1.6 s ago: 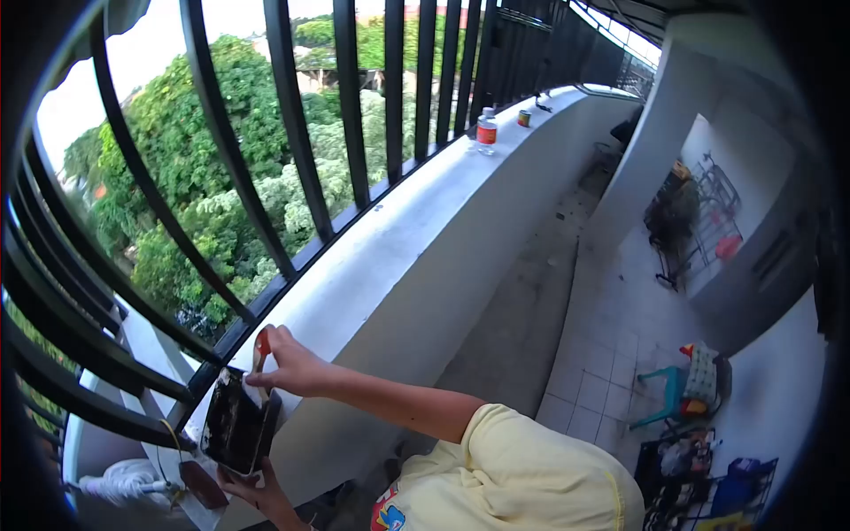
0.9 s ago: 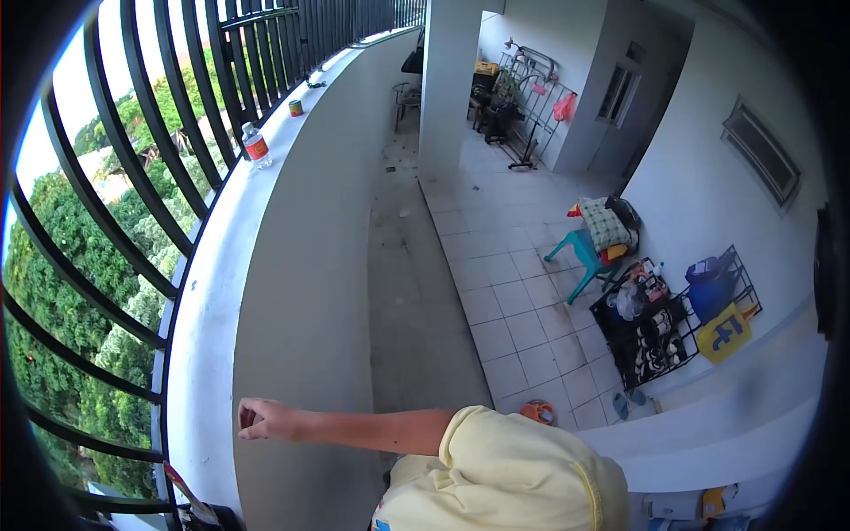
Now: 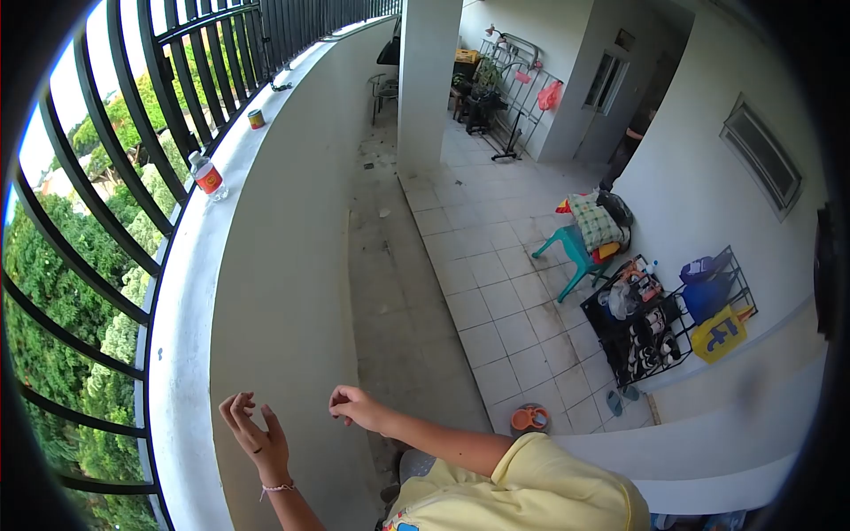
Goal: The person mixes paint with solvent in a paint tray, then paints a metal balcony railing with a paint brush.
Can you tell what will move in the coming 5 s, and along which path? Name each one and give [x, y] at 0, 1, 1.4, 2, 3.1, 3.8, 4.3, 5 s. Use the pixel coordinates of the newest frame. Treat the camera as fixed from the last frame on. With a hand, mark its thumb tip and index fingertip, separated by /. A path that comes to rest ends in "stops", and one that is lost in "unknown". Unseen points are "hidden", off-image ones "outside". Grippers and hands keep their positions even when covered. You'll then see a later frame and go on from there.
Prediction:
small yellow paint can: [256, 119] [256, 119] [256, 119] [256, 121] [252, 127] [203, 172] [202, 261] outside
round paint can lid: [255, 113] [255, 113] [255, 113] [254, 112] [255, 116] [197, 162] [190, 232] outside
clear thinner bottle with red label: [209, 178] [209, 178] [209, 178] [209, 178] [209, 178] [209, 178] [221, 255] outside
white bottle cap: [197, 158] [197, 158] [197, 158] [197, 158] [197, 158] [197, 180] [198, 202] outside
left hand: [259, 411]/[248, 397] [232, 330]/[222, 310] [233, 276]/[223, 233] [231, 249]/[226, 212] [239, 252]/[225, 215] [240, 235]/[218, 225] [257, 287]/[238, 263] outside
right hand: [330, 408]/[332, 408] [307, 383]/[308, 385] [297, 254]/[297, 257] [242, 133]/[255, 124] [233, 129]/[243, 120] [190, 183]/[190, 173] [179, 309]/[166, 277] outside

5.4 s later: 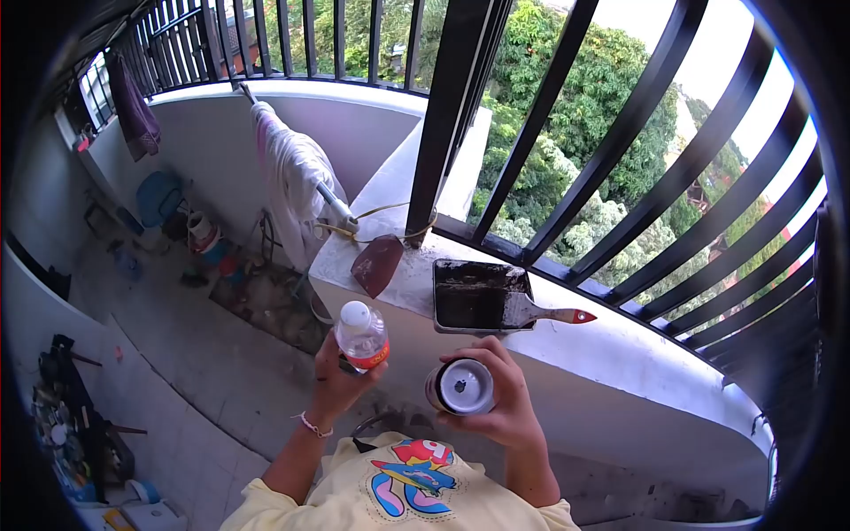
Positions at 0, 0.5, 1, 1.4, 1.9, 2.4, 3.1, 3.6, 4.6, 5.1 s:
small yellow paint can: [456, 388] [592, 437] [555, 438] [538, 438] [528, 445] [491, 434] [490, 431] [475, 436] [498, 416] [573, 370]
round paint can lid: [465, 386] [569, 421] [533, 417] [511, 414] [506, 418] [492, 424] [499, 429] [496, 428] [549, 389] [606, 367]
clear thinner bottle with red label: [363, 340] [405, 268] [414, 267] stops
white bottle cap: [355, 316] [412, 233] [423, 236] stops
left hand: [387, 366]/[359, 330] [418, 301]/[388, 267] [458, 383]/[465, 354] [476, 421]/[511, 387] [490, 429]/[491, 369] [460, 409]/[462, 388] [464, 413]/[471, 391] [462, 420]/[466, 398] [501, 420]/[482, 376] [561, 376]/[552, 341]
right hand: [445, 419]/[452, 359] [515, 436]/[532, 389] [494, 428]/[507, 387] [477, 420]/[495, 380] [471, 441]/[492, 383] [487, 433]/[488, 399] [492, 432]/[496, 393] [490, 436]/[503, 384] [550, 415]/[564, 340] [611, 390]/[625, 329]

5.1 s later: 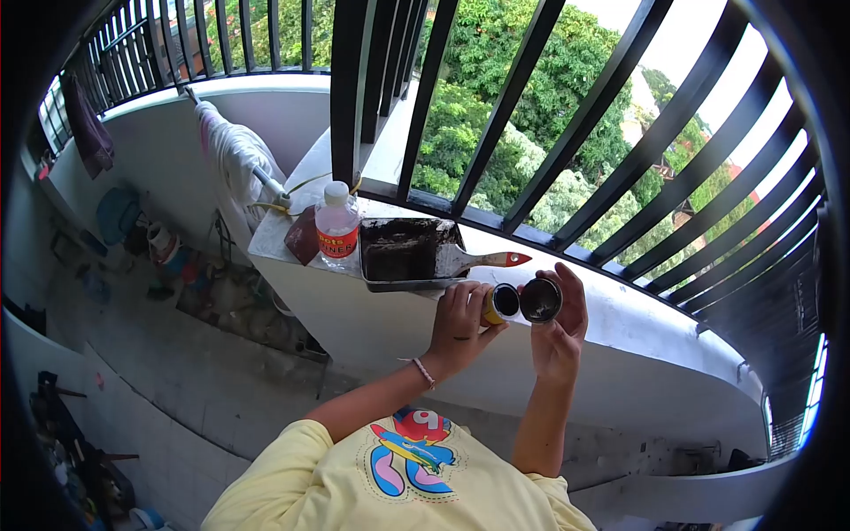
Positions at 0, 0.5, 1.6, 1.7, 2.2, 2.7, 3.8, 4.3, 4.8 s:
small yellow paint can: [498, 304] [463, 325] [450, 340] [447, 339] [404, 319] [374, 291] [383, 290] [362, 243] [399, 245]
round paint can lid: [539, 300] [523, 304] stops
paint brush with red-tipped handle: [466, 260] [466, 260] [466, 260] [466, 260] [466, 260] [459, 251] [491, 253] [504, 251] [505, 249]
left hand: [505, 325]/[488, 288] [476, 341]/[456, 305] [463, 355]/[444, 319] [461, 355]/[443, 318] [414, 328]/[396, 286] [378, 304]/[352, 231] [359, 302]/[363, 270] [341, 250]/[340, 219] [397, 259]/[381, 223]
right hand: [549, 325]/[560, 263] [517, 316]/[544, 291] [521, 324]/[562, 305] [525, 322]/[565, 304] [500, 282]/[519, 265] [479, 243]/[483, 231] [547, 250]/[540, 241] [561, 258]/[558, 248] [559, 257]/[557, 248]

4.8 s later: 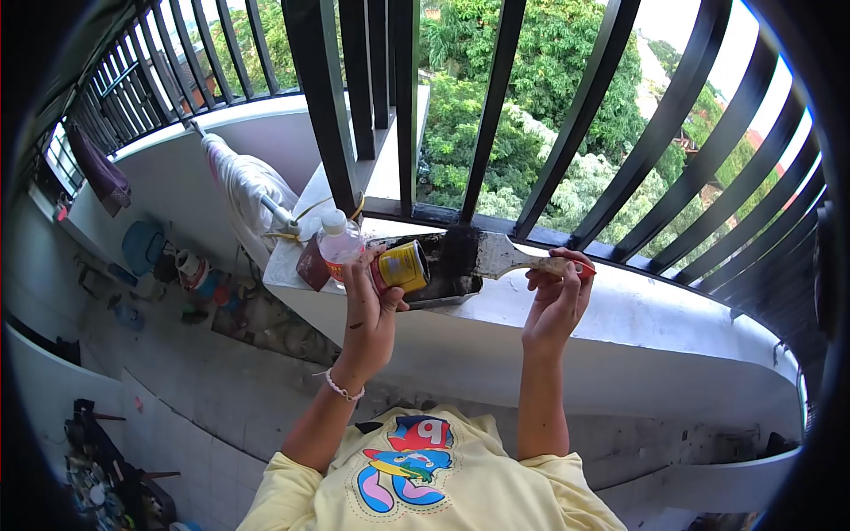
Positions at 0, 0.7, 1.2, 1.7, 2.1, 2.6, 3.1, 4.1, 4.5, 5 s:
small yellow paint can: [400, 268] [413, 253] [426, 243] [435, 239] [439, 241] [444, 238] [442, 235] [443, 238] [435, 230] [423, 223]
paint brush with red-tipped handle: [515, 259] [514, 270] [523, 267] [532, 269] [547, 267] [556, 270] [551, 269] [532, 271] [541, 279] [516, 270]
left hand: [398, 283]/[379, 247] [405, 274]/[401, 234] [406, 258]/[415, 220] [405, 264]/[428, 217] [401, 265]/[436, 214] [413, 249]/[442, 208] [431, 238]/[423, 211] [424, 244]/[429, 213] [422, 237]/[416, 205] [394, 230]/[417, 214]
right hand: [572, 265]/[569, 253] [565, 273]/[563, 262] [564, 261]/[565, 247] [578, 263]/[579, 248] [596, 266]/[596, 253] [607, 271]/[607, 264] [616, 273]/[610, 273] [600, 266]/[595, 266] [610, 276]/[604, 275] [564, 265]/[561, 260]

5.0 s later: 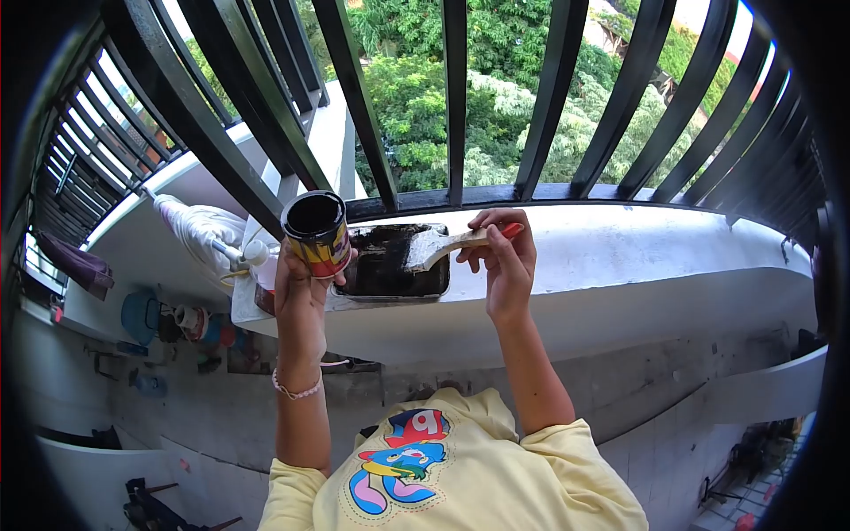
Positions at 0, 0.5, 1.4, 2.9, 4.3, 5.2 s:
small yellow paint can: [317, 234] [329, 295] [389, 340] [473, 328] [486, 354] [487, 360]
round paint can lid: [504, 275] [504, 275] [504, 275] [513, 305] [500, 358] [506, 357]
left hand: [284, 254]/[315, 224] [297, 312]/[331, 283] [359, 356]/[388, 326] [452, 331]/[467, 316] [469, 358]/[487, 332] [483, 384]/[481, 331]
right hand: [494, 226]/[490, 221] [496, 204]/[487, 193] [501, 266]/[523, 232] [518, 330]/[518, 260] [487, 327]/[485, 281] [561, 351]/[541, 299]

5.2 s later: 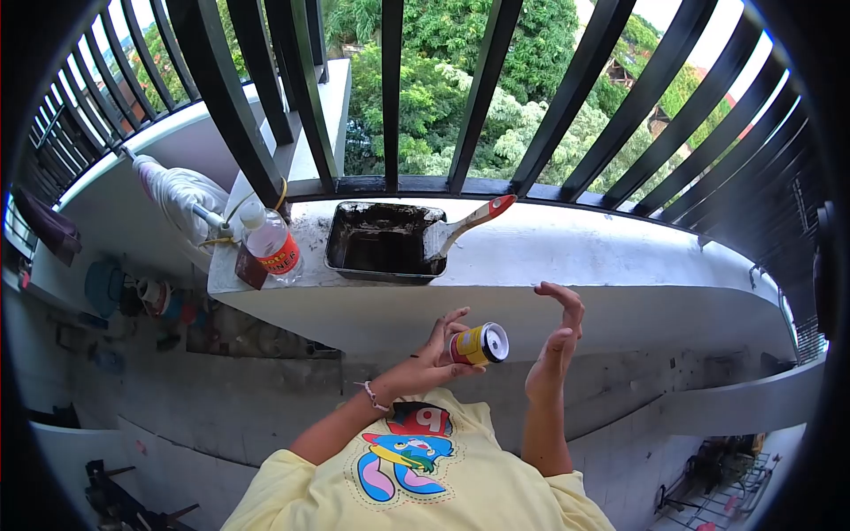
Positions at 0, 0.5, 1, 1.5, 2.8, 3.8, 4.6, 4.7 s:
small yellow paint can: [475, 345] [537, 278] [522, 256] [522, 256] [522, 256] [522, 256] [522, 256] hidden
round paint can lid: [495, 342] [544, 273] [528, 248] [528, 248] [528, 248] [528, 248] [528, 248] hidden
clear thinner bottle with red label: [272, 244] [272, 244] [272, 244] [272, 244] [321, 360] [353, 364] [336, 349] [323, 321]
white bottle cap: [252, 215] [252, 215] [252, 215] [252, 215] [355, 306] [396, 331] [460, 273] [477, 263]
left hand: [472, 368]/[470, 317] [542, 304]/[529, 230] [530, 284]/[503, 229] [379, 306]/[362, 316] [333, 393]/[328, 322] [320, 376]/[380, 362] [324, 370]/[358, 334] [318, 351]/[336, 304]
right hand: [564, 332]/[539, 286] [630, 336]/[614, 313] [581, 327]/[601, 306] [527, 303]/[549, 271] [325, 357]/[346, 318] [411, 348]/[379, 359] [439, 305]/[418, 288] [458, 290]/[447, 260]

